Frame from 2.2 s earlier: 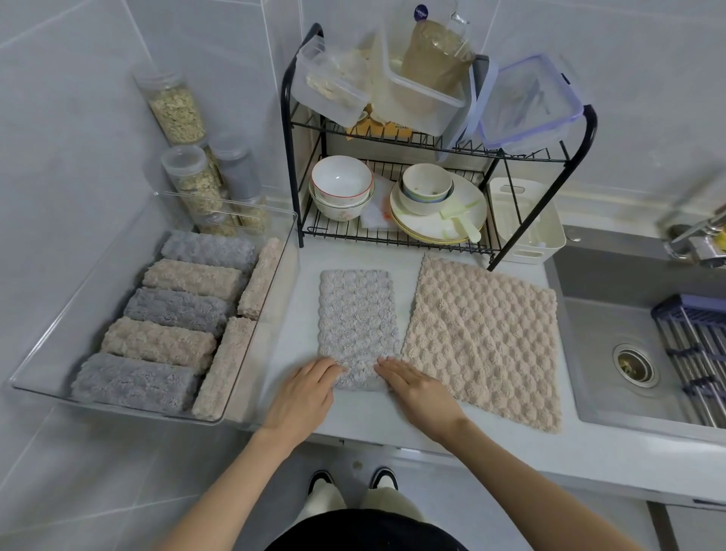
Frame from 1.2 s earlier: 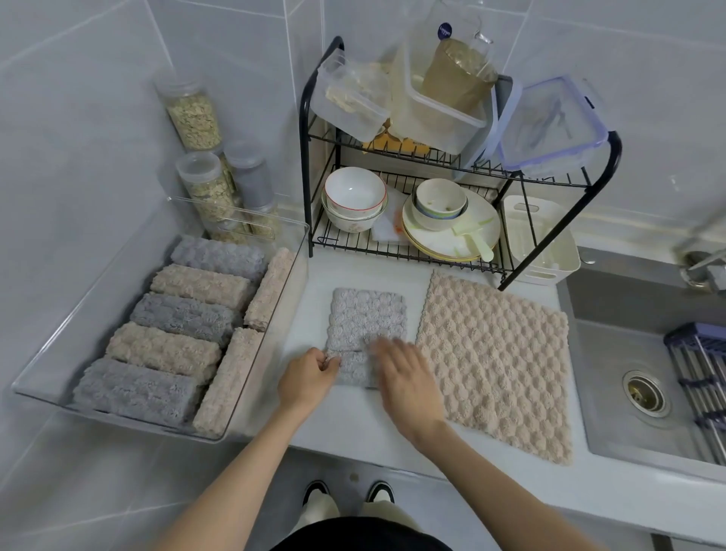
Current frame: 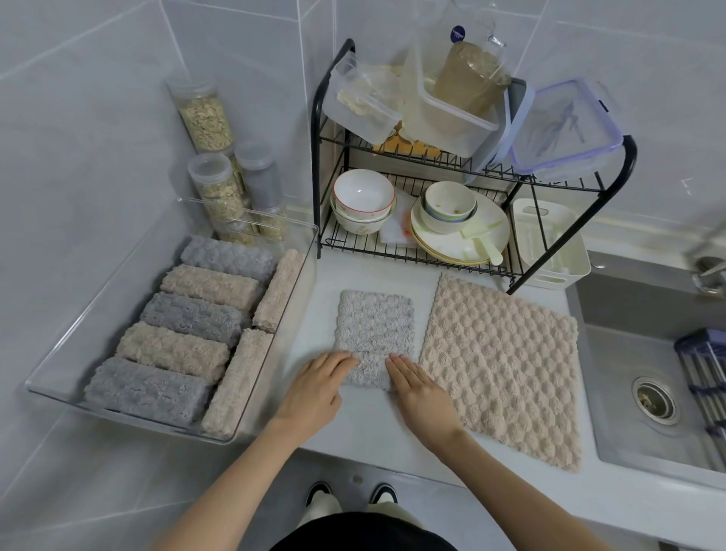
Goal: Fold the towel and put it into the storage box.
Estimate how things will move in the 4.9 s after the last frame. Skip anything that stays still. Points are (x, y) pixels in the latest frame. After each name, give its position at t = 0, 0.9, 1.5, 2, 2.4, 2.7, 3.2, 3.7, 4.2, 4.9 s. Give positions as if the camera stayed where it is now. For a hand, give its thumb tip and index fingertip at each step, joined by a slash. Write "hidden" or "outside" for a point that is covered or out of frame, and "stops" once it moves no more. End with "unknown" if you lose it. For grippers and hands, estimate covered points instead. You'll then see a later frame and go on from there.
gray textured towel: (374, 339) (374, 350) (375, 350) (375, 362) (370, 358) (373, 361) (376, 366) (364, 298) (228, 277) (176, 254)
left hand: (329, 400)/(356, 363) (345, 351)/(333, 349) (339, 393)/(358, 359) (343, 361)/(348, 360) (349, 353)/(358, 330) (369, 357)/(362, 331) (358, 378)/(360, 337) (334, 311)/(339, 271) (222, 311)/(195, 267) (170, 308)/(143, 269)
right hand: (398, 405)/(389, 370) (411, 358)/(418, 341) (403, 384)/(394, 355) (410, 358)/(398, 353) (393, 361)/(380, 336) (382, 358)/(379, 339) (396, 391)/(389, 351) (383, 318)/(381, 281) (266, 277)/(245, 241) (206, 250)/(194, 231)

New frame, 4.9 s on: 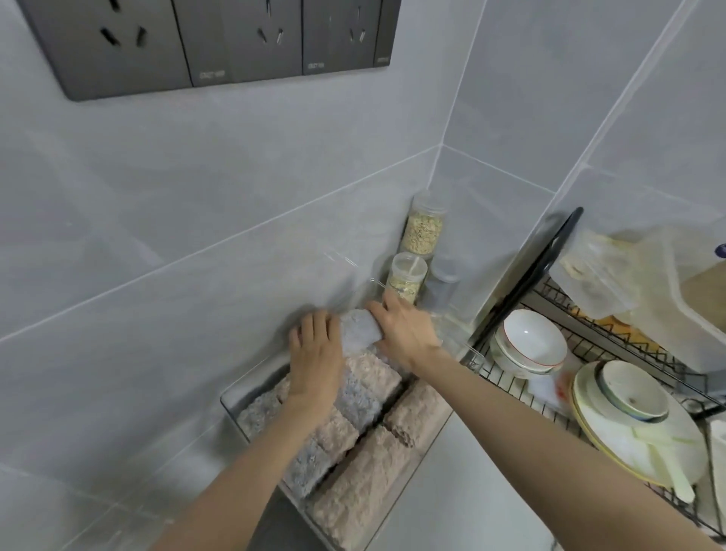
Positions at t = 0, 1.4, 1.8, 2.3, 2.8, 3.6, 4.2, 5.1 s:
gray textured towel: (356, 329) (385, 338) (388, 336) (396, 338) stops
left hand: (330, 373)/(328, 332) (359, 340)/(378, 308) (363, 336)/(384, 303) (416, 327)/(428, 296) (561, 458)/(581, 441) outside outside/(550, 547) (534, 522)/(530, 524)
right hand: (380, 338)/(377, 316) (416, 371)/(396, 326) (405, 365)/(401, 329) (480, 355)/(466, 342) outside/(622, 535) outside outside outside

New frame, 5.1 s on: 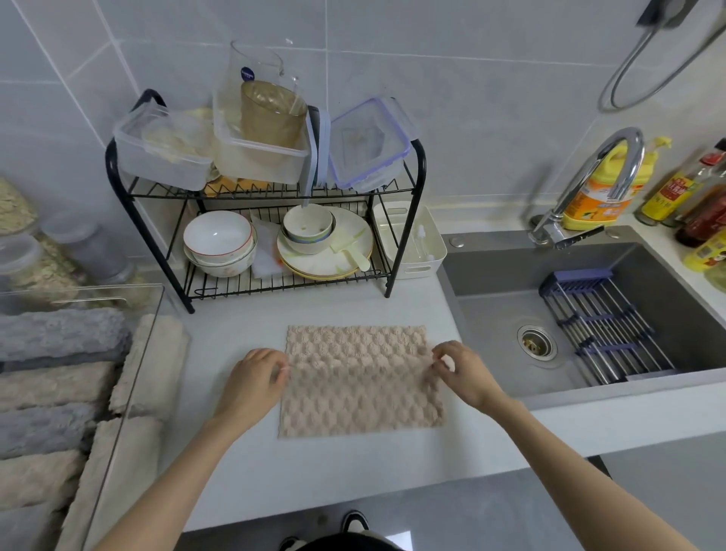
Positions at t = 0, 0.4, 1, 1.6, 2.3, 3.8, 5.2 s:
beige textured towel: (361, 377) (346, 356) (327, 402) (327, 407) (326, 408) (329, 406) (318, 397)
left hand: (285, 366)/(286, 369) (259, 336)/(263, 340) (253, 397)/(246, 401) (259, 408)/(251, 412) (259, 407)/(245, 391) (318, 402)/(314, 381) (261, 419)/(259, 416)
right hand: (436, 361)/(434, 364) (425, 319)/(423, 331) (401, 374)/(412, 375) (402, 389)/(411, 390) (413, 389)/(416, 385) (331, 404)/(328, 377) (365, 333)/(351, 322)

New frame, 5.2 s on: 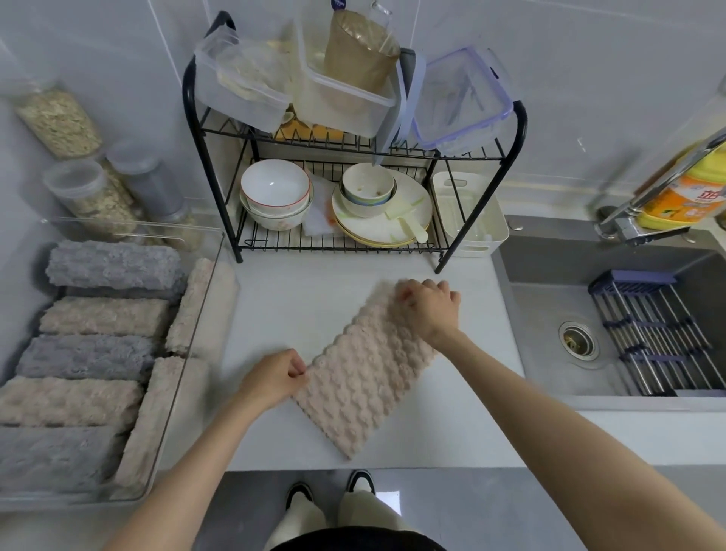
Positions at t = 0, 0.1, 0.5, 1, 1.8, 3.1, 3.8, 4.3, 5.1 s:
beige textured towel: (365, 366) (363, 350) (364, 342) (365, 340) (365, 333) (364, 326) (362, 327) (361, 336) (362, 334)
left hand: (304, 377)/(304, 374) (312, 390)/(310, 385) (333, 386)/(331, 379) (325, 427)/(338, 400) (331, 382)/(331, 378) (330, 358)/(321, 376) (325, 391)/(342, 367) (330, 360)/(314, 381) (329, 355)/(317, 372)
right hand: (417, 307)/(402, 294) (388, 290)/(373, 273) (375, 336)/(365, 338) (402, 448)/(385, 408) (394, 404)/(398, 384) (363, 399)/(358, 366) (403, 385)/(386, 362) (403, 361)/(410, 377) (371, 389)/(356, 365)

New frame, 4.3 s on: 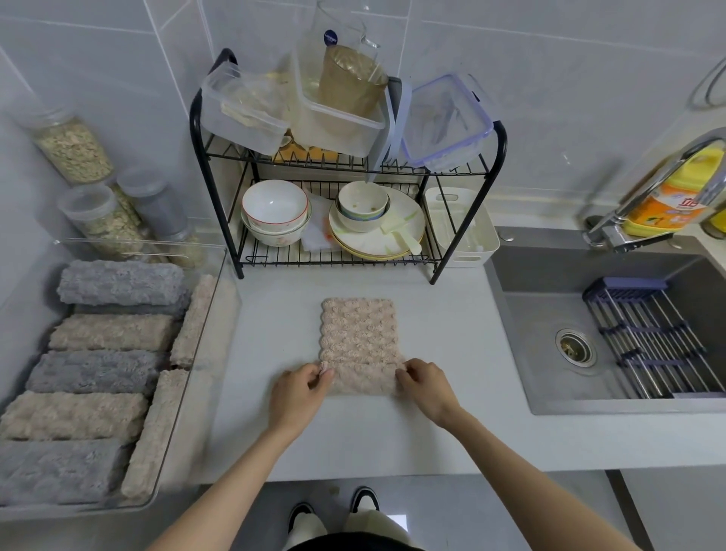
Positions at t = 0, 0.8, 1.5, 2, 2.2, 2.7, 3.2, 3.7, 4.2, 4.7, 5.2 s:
beige textured towel: (360, 345) (361, 344) (359, 343) (359, 356) (359, 361) (360, 359) (359, 360) (357, 358) (357, 359) (342, 325) (187, 290)
left hand: (330, 370)/(315, 391) (329, 365)/(317, 382) (326, 400)/(345, 369) (330, 366)/(316, 383) (327, 362)/(312, 386) (329, 361)/(313, 383) (326, 383)/(339, 367) (333, 367)/(329, 368) (327, 353)/(315, 371) (307, 313)/(302, 319) (123, 275)/(125, 274)
right hand: (401, 369)/(408, 385) (370, 397)/(355, 375) (401, 413)/(380, 376) (403, 367)/(399, 376) (396, 365)/(396, 365) (364, 401)/(345, 376) (389, 395)/(377, 373) (392, 364)/(378, 353) (391, 341)/(397, 349) (370, 306)/(377, 311) (215, 279)/(230, 269)

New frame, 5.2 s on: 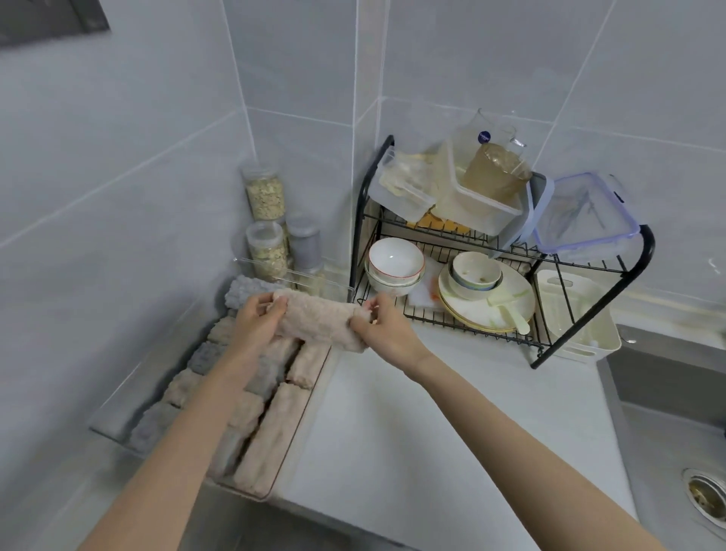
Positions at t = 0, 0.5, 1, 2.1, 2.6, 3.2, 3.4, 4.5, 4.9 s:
beige textured towel: (321, 319) (261, 334) (264, 327) (259, 330) (257, 321) stops
left hand: (281, 296)/(280, 295) (220, 309)/(223, 309) (221, 301)/(220, 292) (220, 322)/(228, 299) (215, 396)/(197, 388) (245, 405)/(188, 370) (247, 406)/(191, 370) (273, 454)/(250, 440) (271, 457)/(245, 446)
right hand: (351, 316)/(363, 310) (282, 320)/(302, 312) (282, 324)/(294, 320) (264, 310)/(259, 303) (238, 367)/(217, 357) (260, 382)/(191, 360) (268, 376)/(200, 361) (289, 403)/(270, 408) (285, 399)/(272, 406)

